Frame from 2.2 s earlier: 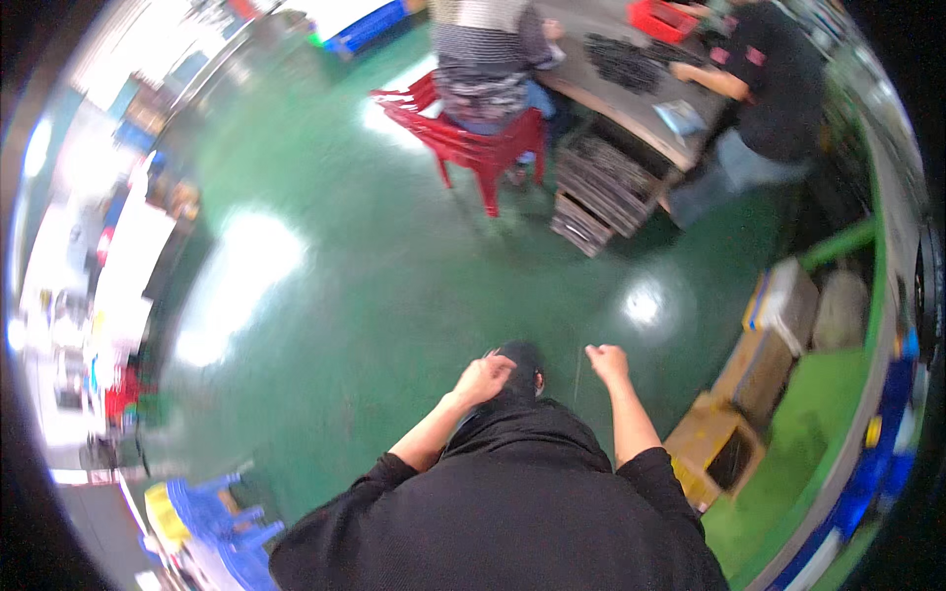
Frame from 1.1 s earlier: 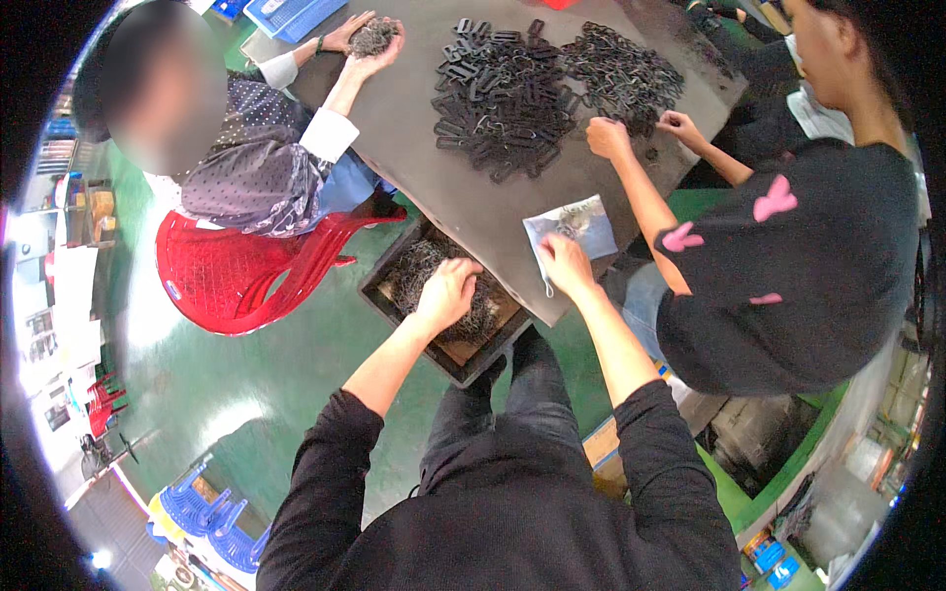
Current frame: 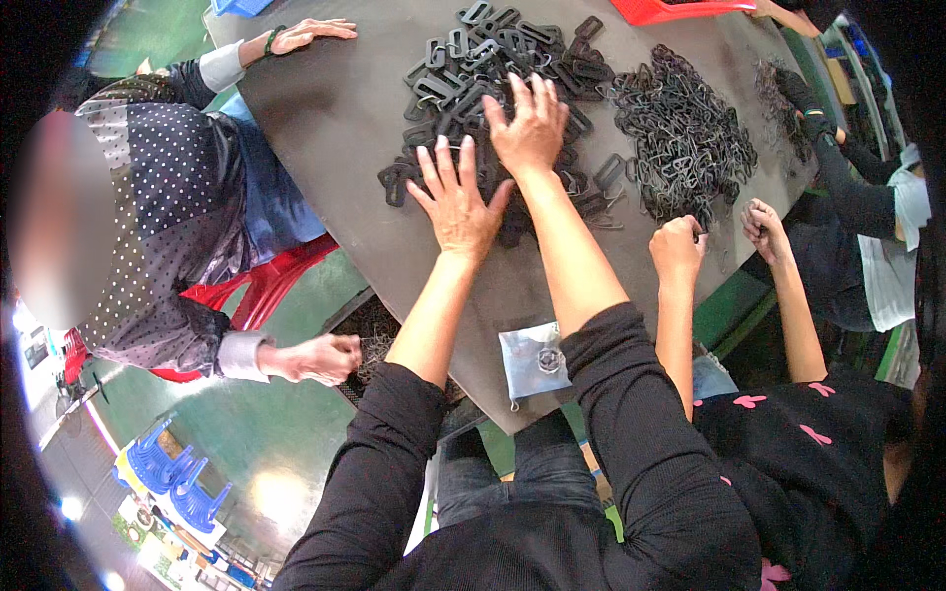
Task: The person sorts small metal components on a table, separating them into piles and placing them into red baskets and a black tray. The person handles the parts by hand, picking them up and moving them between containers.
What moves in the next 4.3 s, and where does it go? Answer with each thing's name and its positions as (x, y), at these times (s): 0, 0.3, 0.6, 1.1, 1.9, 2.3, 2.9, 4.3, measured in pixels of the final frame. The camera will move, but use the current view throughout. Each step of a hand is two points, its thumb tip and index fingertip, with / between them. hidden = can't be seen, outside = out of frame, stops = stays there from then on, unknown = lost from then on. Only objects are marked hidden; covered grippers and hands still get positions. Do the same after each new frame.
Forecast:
pile of black rectangular buckles: (488, 118) (481, 121) (479, 119) (482, 115) (486, 118) (486, 112) (476, 106) (460, 125)
left hand: (506, 185)/(464, 142) (483, 182)/(446, 147) stops
right hand: (486, 100)/(514, 76) (481, 78)/(502, 58) (517, 61)/(541, 38) (524, 75)/(549, 54) (603, 97)/(617, 78) (556, 95)/(577, 75) (514, 72)/(551, 53) (601, 241)/(626, 216)

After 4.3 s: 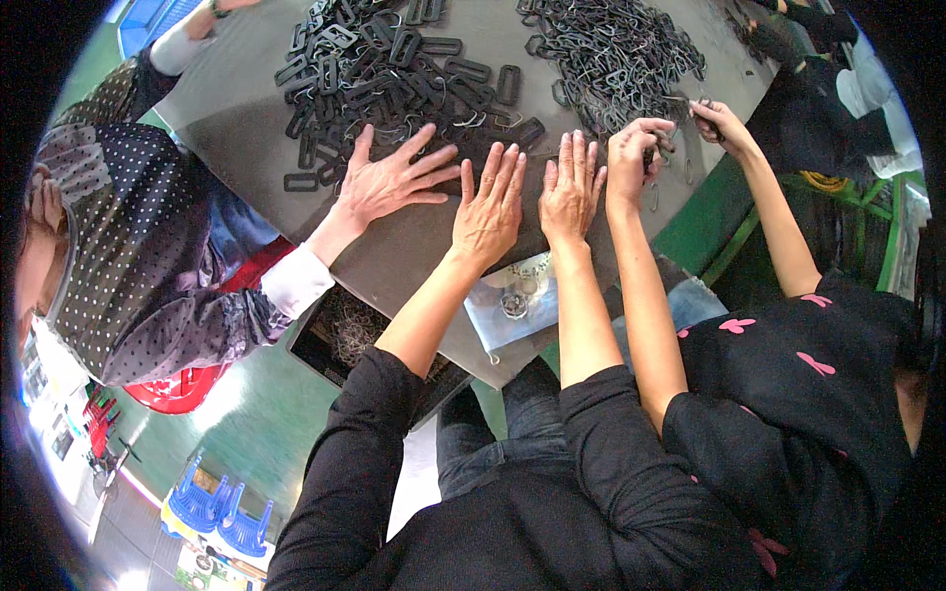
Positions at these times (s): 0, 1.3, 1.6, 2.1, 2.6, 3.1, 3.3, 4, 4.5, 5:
pile of black rectangular buckles: (387, 86) (342, 51) (341, 44) (337, 21) outside outside stops
pile of black D-rings and wire hooks: (616, 59) (616, 59) (616, 59) (616, 59) (616, 59) (616, 59) (616, 59) (616, 59) (603, 57) (584, 53)
left hand: (516, 201)/(521, 156) (461, 56)/(460, 23) (427, 17)/outside (486, 110)/(476, 74) outside (469, 227)/(483, 180) (428, 378)/(416, 347) (379, 432)/(379, 415) (492, 354)/(487, 329) (462, 375)/(450, 356)
right hand: (546, 161)/(565, 132) (551, 190)/(571, 162) (553, 193)/(573, 164) unknown

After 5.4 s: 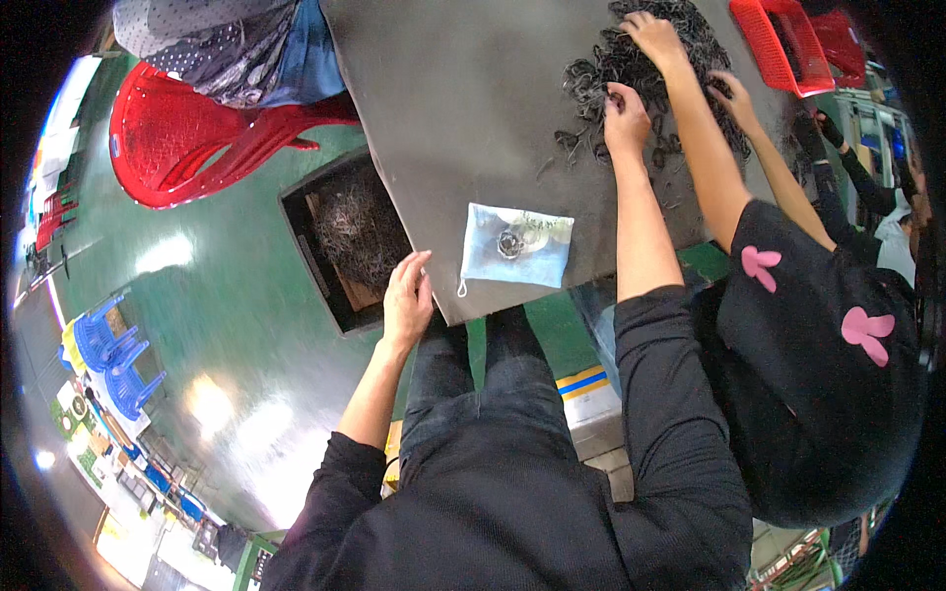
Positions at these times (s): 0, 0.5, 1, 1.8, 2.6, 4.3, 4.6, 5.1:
pile of black D-rings and wire hooks: (650, 77) (678, 60) stops
handful of black D-rings: hidden (598, 105) (622, 141) (614, 128) (591, 129) (637, 213) (634, 220) (631, 229)
handful of black D-rings: hidden hidden hidden hidden hidden hidden (579, 149) (578, 180)
left hand: (425, 280)/(427, 256) (481, 171)/(492, 148) (579, 75)/(571, 66) (578, 73)/(566, 74) (551, 101)/(548, 82) (606, 164)/(598, 146) (598, 146)/(598, 150) (577, 188)/(576, 174)
right hand: (609, 101)/(613, 87) (583, 109)/(592, 98) (619, 141)/(625, 126) (601, 117)/(603, 126) (584, 125)/(586, 124) (648, 196)/(636, 191) (655, 132)/(653, 130) (641, 217)/(631, 216)

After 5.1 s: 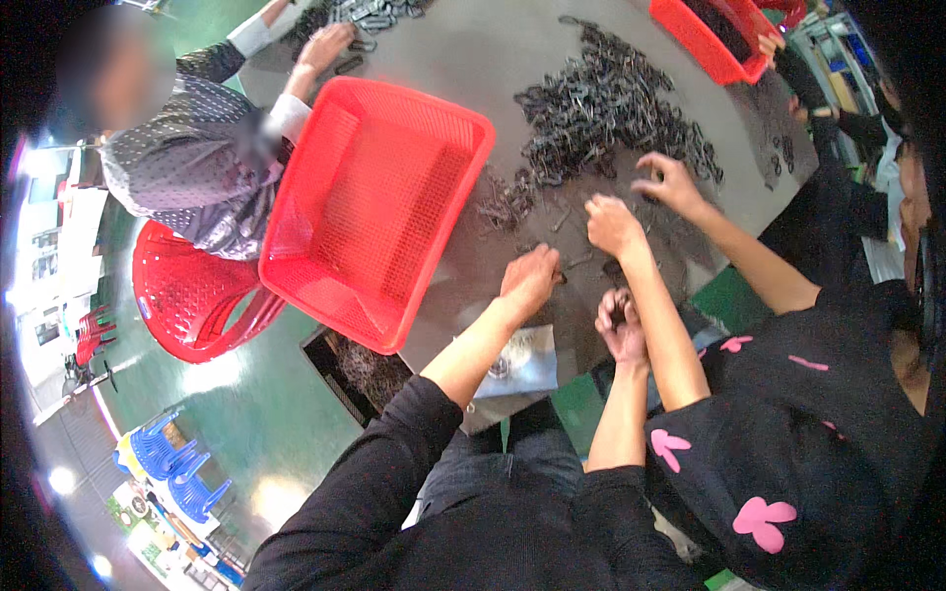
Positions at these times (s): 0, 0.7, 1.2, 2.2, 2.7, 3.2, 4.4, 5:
handful of black D-rings: (618, 312) (612, 286) (608, 270) (517, 213) (705, 12) hidden hidden hidden
handful of black D-rings: (557, 275) (527, 280) (519, 287) (514, 212) (705, 12) hidden hidden hidden
left hand: (559, 282)/(553, 269) (542, 249)/(548, 269) (517, 252)/(528, 267) (539, 221)/(537, 213) (522, 185)/(528, 179) (544, 202)/(540, 186) (531, 204)/(530, 185) (542, 203)/(534, 185)
right hand: (625, 297)/(616, 297) (636, 250)/(630, 244) (606, 250)/(614, 246) (546, 197)/(510, 196) (737, 18)/(713, 2) (566, 136)/(590, 115) (553, 284)/(565, 260) (579, 259)/(600, 237)

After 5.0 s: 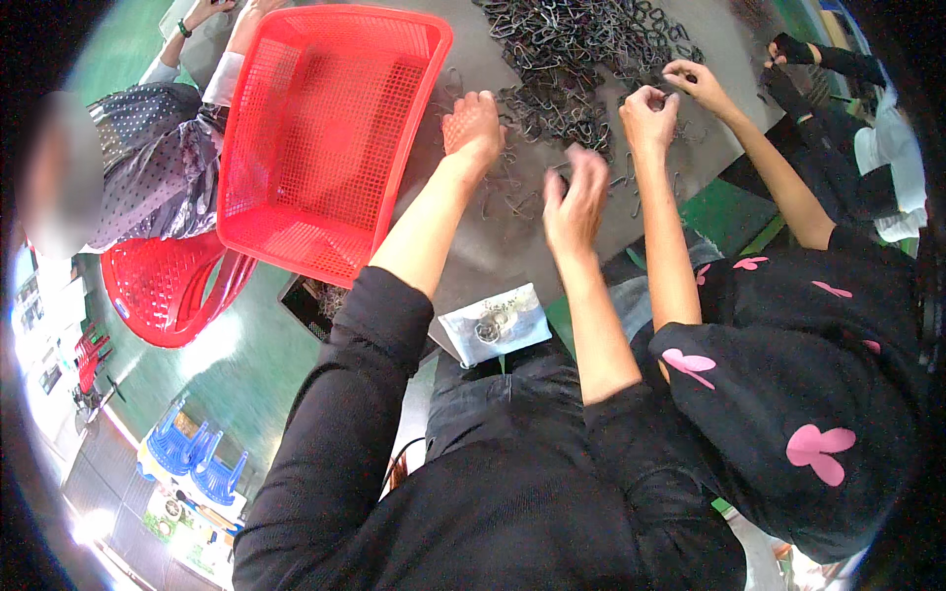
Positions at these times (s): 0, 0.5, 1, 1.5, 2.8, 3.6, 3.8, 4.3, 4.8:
small bunch of black D-rings: hidden hidden hidden (506, 105) (496, 190) (487, 175) (485, 171) (478, 161) (485, 163)
left hand: (500, 124)/(489, 106) (498, 132)/(497, 129) (490, 119)/(500, 113) (509, 84)/(514, 76) (518, 192)/(512, 190) (475, 124)/(456, 120) (480, 110)/(460, 103) (473, 146)/(479, 139) (529, 110)/(515, 98)
right hand: (544, 182)/(566, 158) (542, 137)/(546, 132) (552, 115)/(574, 103) (553, 118)/(557, 117) (566, 211)/(564, 204) (518, 139)/(510, 142) (523, 123)/(530, 118) (538, 144)/(533, 143) (540, 116)/(560, 120)

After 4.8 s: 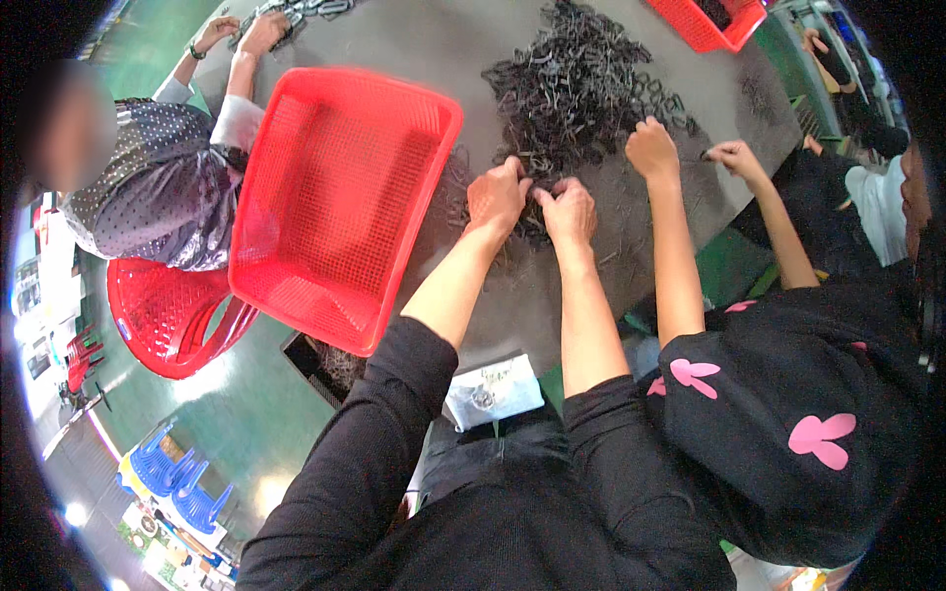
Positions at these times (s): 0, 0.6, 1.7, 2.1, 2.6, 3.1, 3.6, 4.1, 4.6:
small bunch of black D-rings: (489, 237) (496, 239) (483, 247) (498, 240) (493, 222) (334, 213) (342, 224) stops
left hand: (532, 187)/(519, 175) (501, 212)/(514, 215) (501, 236)/(502, 241) (508, 237)/(516, 218) (498, 211)/(497, 215) (404, 209)/(403, 194) (526, 159)/(509, 147) (537, 160)/(528, 158) (541, 178)/(521, 170)
right hand: (542, 193)/(560, 196) (557, 205)/(570, 208) (559, 196)/(564, 199) (558, 210)/(557, 204) (574, 191)/(561, 199) (491, 171)/(499, 170) (575, 217)/(582, 215) (619, 222)/(614, 211) (585, 207)/(606, 201)

